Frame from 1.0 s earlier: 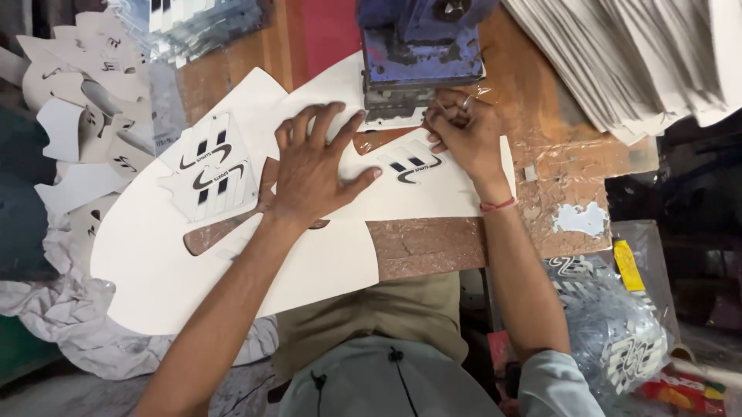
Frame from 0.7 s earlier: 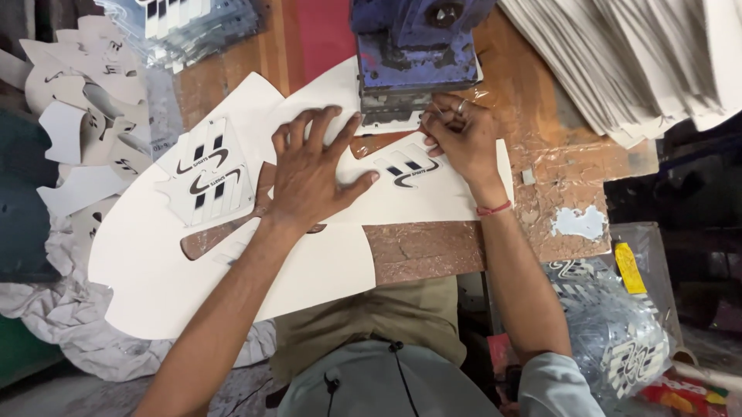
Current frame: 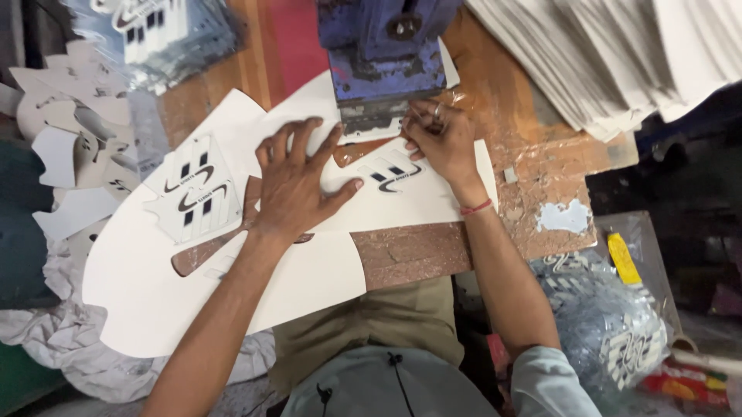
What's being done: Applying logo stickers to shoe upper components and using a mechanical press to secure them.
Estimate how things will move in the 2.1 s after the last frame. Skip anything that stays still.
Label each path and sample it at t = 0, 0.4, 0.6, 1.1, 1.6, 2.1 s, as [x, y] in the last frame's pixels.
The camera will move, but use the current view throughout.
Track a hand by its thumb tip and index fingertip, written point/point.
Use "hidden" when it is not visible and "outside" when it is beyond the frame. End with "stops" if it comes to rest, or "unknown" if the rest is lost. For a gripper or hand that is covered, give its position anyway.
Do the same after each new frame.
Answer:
white shoe upper with logos: [162, 281] [162, 281] [190, 298] [190, 309] [217, 306] [172, 315]
logo sticker sheet: [199, 208] [199, 208] [200, 213] [212, 229] [258, 243] [310, 259]
left hand: [362, 183]/[338, 129] [185, 172]/[146, 142] [187, 201]/[151, 197] [219, 228]/[220, 219] [301, 353]/[304, 346] [300, 262]/[291, 241]
right hand: [410, 120]/[411, 100] [431, 193]/[433, 181] [407, 203]/[408, 190] [246, 189]/[243, 177] [242, 198]/[221, 169] [347, 260]/[334, 237]

